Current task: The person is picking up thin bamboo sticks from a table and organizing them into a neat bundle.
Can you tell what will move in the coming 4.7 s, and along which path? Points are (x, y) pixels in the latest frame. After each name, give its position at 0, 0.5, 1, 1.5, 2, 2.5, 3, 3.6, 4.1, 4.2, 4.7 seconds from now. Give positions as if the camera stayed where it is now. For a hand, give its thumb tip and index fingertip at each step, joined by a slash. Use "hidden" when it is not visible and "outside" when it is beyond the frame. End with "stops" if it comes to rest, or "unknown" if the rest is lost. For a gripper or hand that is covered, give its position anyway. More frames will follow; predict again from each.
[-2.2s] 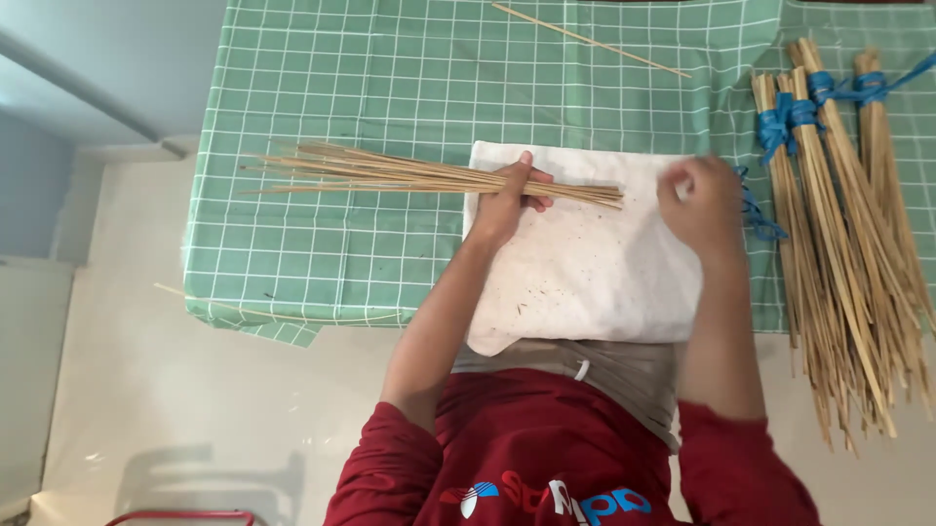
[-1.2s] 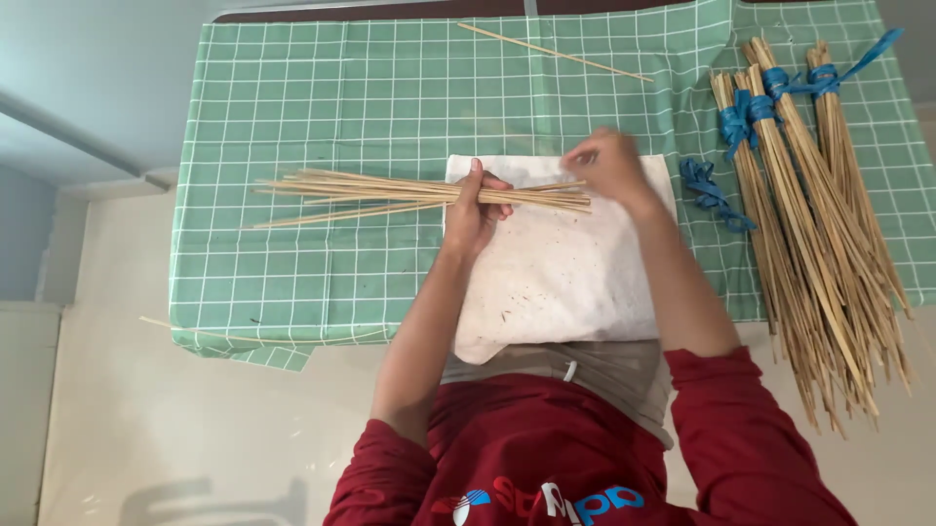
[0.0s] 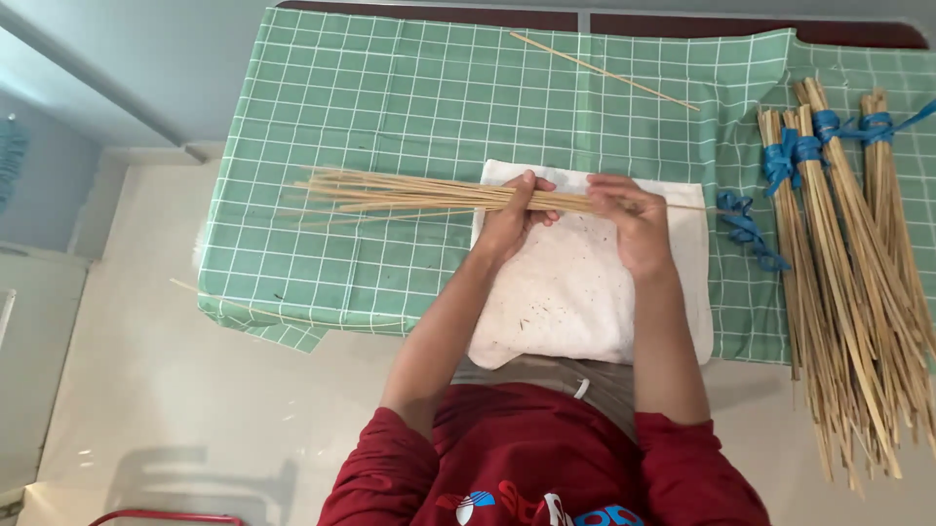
single thin bamboo stick: (548, 207) (516, 182) (513, 192) hidden hidden hidden hidden hidden hidden hidden hidden
left hand: (528, 173)/(553, 182) (507, 167)/(531, 180) (523, 171)/(543, 183) (510, 165)/(534, 172) (512, 167)/(539, 172) (511, 169)/(540, 179) (537, 184)/(553, 174) (553, 191)/(560, 177) (552, 191)/(561, 177) (548, 188)/(558, 175) (526, 174)/(535, 161)
right hand: (590, 197)/(593, 186) (678, 178)/(709, 168) (653, 181)/(694, 182) (613, 196)/(621, 167) (599, 208)/(651, 151) (620, 196)/(658, 156) (654, 187)/(611, 193) (614, 188)/(604, 213) (602, 192)/(605, 213) (605, 188)/(604, 208) (610, 149)/(610, 130)

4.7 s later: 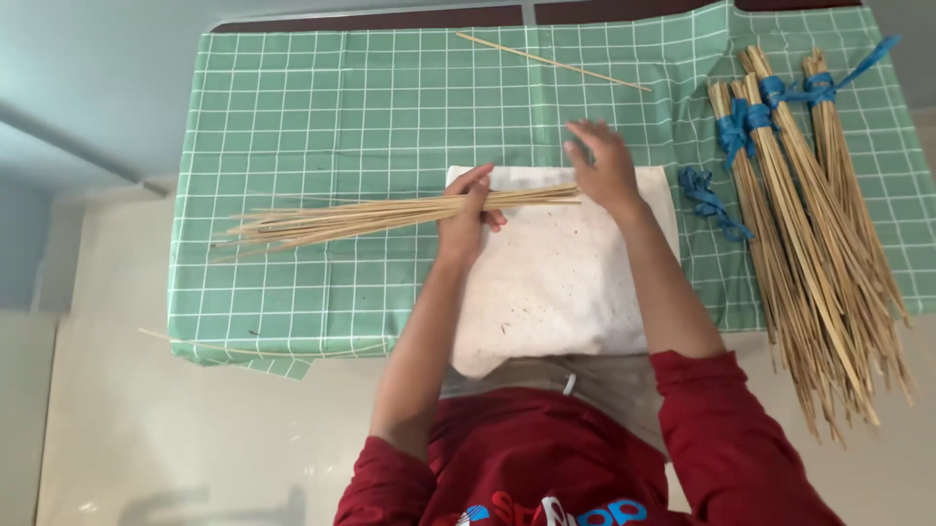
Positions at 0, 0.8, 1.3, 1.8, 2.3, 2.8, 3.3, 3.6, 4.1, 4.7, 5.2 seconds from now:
untied bundle of thin bamboo sticks: (401, 213) (397, 196) (394, 196) (394, 184) (398, 183) (401, 205) (409, 223) (407, 220) (405, 215) (419, 222) (420, 222)
single thin bamboo stick: (554, 64) (554, 64) (554, 64) (554, 64) (554, 64) (554, 64) (548, 62) (548, 67) (486, 173) hidden hidden
left hand: (486, 180)/(493, 165) (473, 166)/(477, 153) (460, 166)/(461, 154) (462, 155)/(460, 147) (464, 152)/(463, 142) (477, 173)/(482, 160) (484, 191)/(487, 178) (488, 194)/(490, 174) (497, 202)/(496, 173) (502, 203)/(515, 200) (513, 218)/(529, 225)
right hand: (567, 144)/(564, 124) (546, 141)/(541, 117) (636, 127)/(654, 96) (664, 124)/(688, 102) (666, 118)/(689, 92) (637, 94)/(646, 72) (630, 95)/(632, 98) (652, 80)/(651, 86) (606, 210)/(619, 187) (608, 211)/(565, 213) (579, 217)/(577, 245)

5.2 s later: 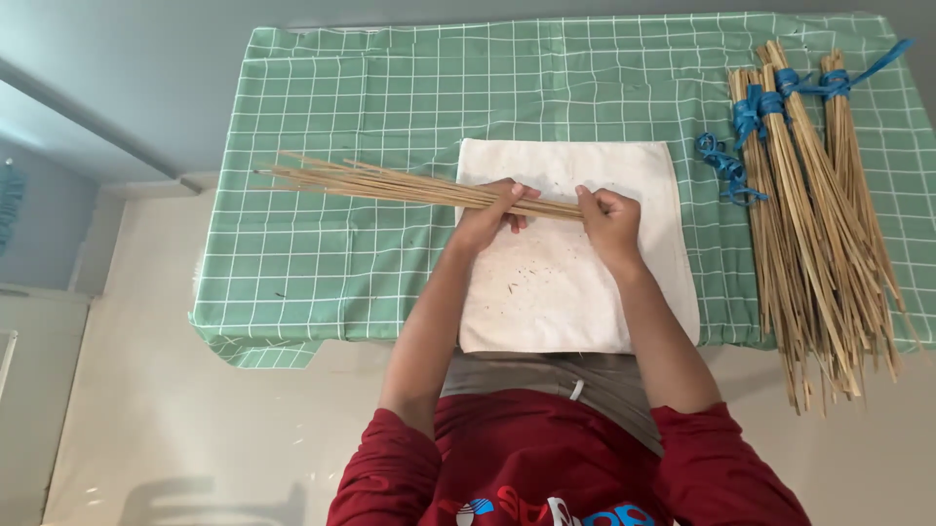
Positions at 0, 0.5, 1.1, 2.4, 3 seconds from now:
left hand: (522, 184)/(538, 194) (522, 182)/(537, 187) (529, 185)/(538, 190) (545, 200)/(551, 201) (538, 197)/(545, 202)
right hand: (586, 191)/(584, 218) (588, 191)/(586, 219) (610, 180)/(581, 194) (599, 187)/(597, 212) (714, 150)/(746, 122)

